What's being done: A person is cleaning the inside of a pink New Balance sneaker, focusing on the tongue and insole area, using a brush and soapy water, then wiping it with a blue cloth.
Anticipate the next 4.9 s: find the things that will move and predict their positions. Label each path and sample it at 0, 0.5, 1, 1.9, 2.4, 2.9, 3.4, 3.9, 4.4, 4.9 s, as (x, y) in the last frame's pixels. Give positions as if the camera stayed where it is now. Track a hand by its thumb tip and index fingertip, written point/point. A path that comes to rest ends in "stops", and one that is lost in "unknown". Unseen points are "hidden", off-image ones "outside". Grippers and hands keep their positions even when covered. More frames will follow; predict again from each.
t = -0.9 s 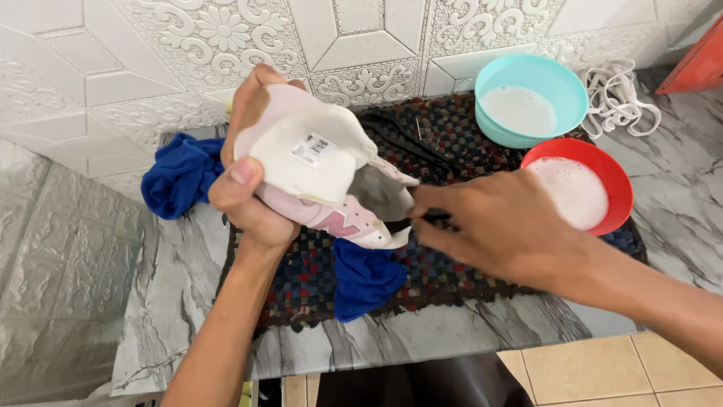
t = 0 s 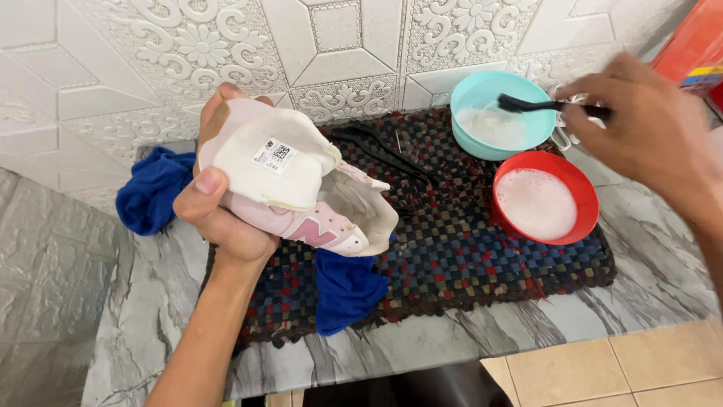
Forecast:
pink New Balance sneaker: (294, 181) (286, 191) (289, 189) (297, 188) (289, 186) (293, 192) (276, 188) (267, 190) (268, 179) (260, 180)
small black cleaning brush: (551, 106) (571, 197) (393, 237) (383, 209) (382, 218) (403, 237) (427, 183) (436, 177) (521, 120) (578, 190)
left hand: (218, 180)/(249, 120) (200, 193)/(230, 152) (209, 196)/(237, 143) (226, 196)/(242, 108) (221, 188)/(235, 107) (224, 195)/(236, 112) (195, 186)/(229, 131) (174, 190)/(214, 148) (161, 169)/(193, 128) (150, 178)/(177, 144)
right hand: (574, 115)/(562, 100) (595, 206)/(591, 191) (396, 242)/(410, 241) (418, 204)/(400, 211) (421, 236)/(386, 224) (397, 247)/(409, 240) (440, 194)/(458, 202) (446, 187)/(466, 192) (531, 129)/(525, 122) (595, 200)/(591, 178)

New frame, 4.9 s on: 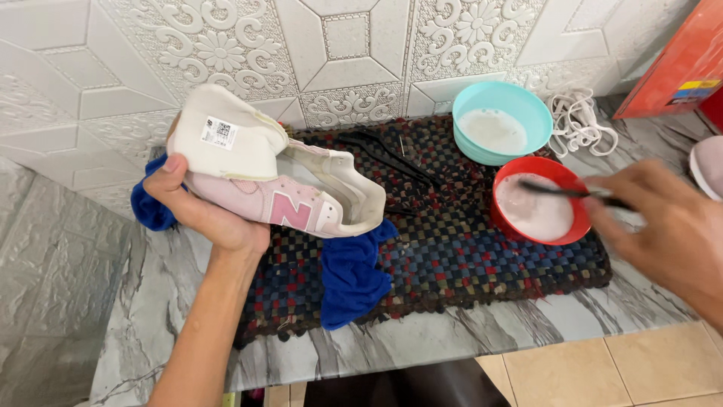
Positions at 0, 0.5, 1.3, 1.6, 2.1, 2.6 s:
small black cleaning brush: (574, 193) (527, 179) (402, 207) (403, 215) (395, 216) (400, 212)
left hand: (174, 169)/(199, 140) (176, 175)/(196, 121) (168, 153)/(190, 124) (160, 151)/(193, 150) (163, 150)/(195, 148) (162, 150)/(199, 147)
right hand: (590, 203)/(586, 182) (555, 203)/(531, 181) (411, 223)/(405, 225) (421, 242)/(416, 226) (413, 242)/(410, 232) (416, 240)/(414, 222)

